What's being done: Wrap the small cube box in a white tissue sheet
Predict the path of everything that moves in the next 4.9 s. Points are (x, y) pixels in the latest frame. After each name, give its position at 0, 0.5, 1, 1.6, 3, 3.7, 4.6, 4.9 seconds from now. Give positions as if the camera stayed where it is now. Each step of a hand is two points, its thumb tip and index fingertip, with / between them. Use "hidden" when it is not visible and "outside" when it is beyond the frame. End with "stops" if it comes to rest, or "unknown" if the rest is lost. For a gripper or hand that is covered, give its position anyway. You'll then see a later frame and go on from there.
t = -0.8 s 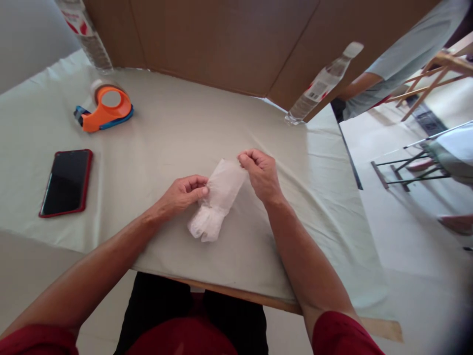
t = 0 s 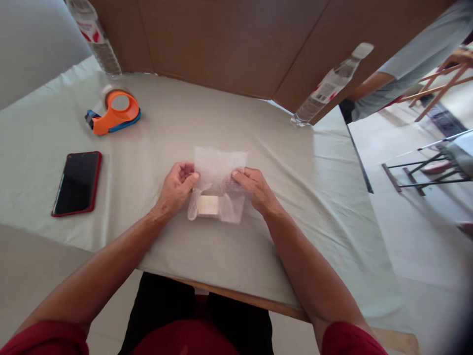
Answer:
white tissue sheet: (219, 184) (215, 182) (214, 186) (208, 203) (211, 199) stops
small cream cube box: (208, 205) (212, 202) (211, 197) (290, 205) (290, 205) (290, 205) (217, 195) (216, 196)
left hand: (201, 175)/(195, 170) (182, 179)/(182, 163) (195, 179)/(193, 158) (195, 196)/(205, 170) (207, 224)/(213, 181) (204, 224)/(211, 187) (204, 225)/(211, 180) (204, 214)/(210, 181)
right hand: (232, 173)/(230, 185) (239, 174)/(238, 176) (230, 175)/(226, 181) (219, 215)/(215, 201) (218, 206)/(225, 186) (269, 199)/(276, 179) (219, 206)/(215, 184) (221, 207)/(218, 183)

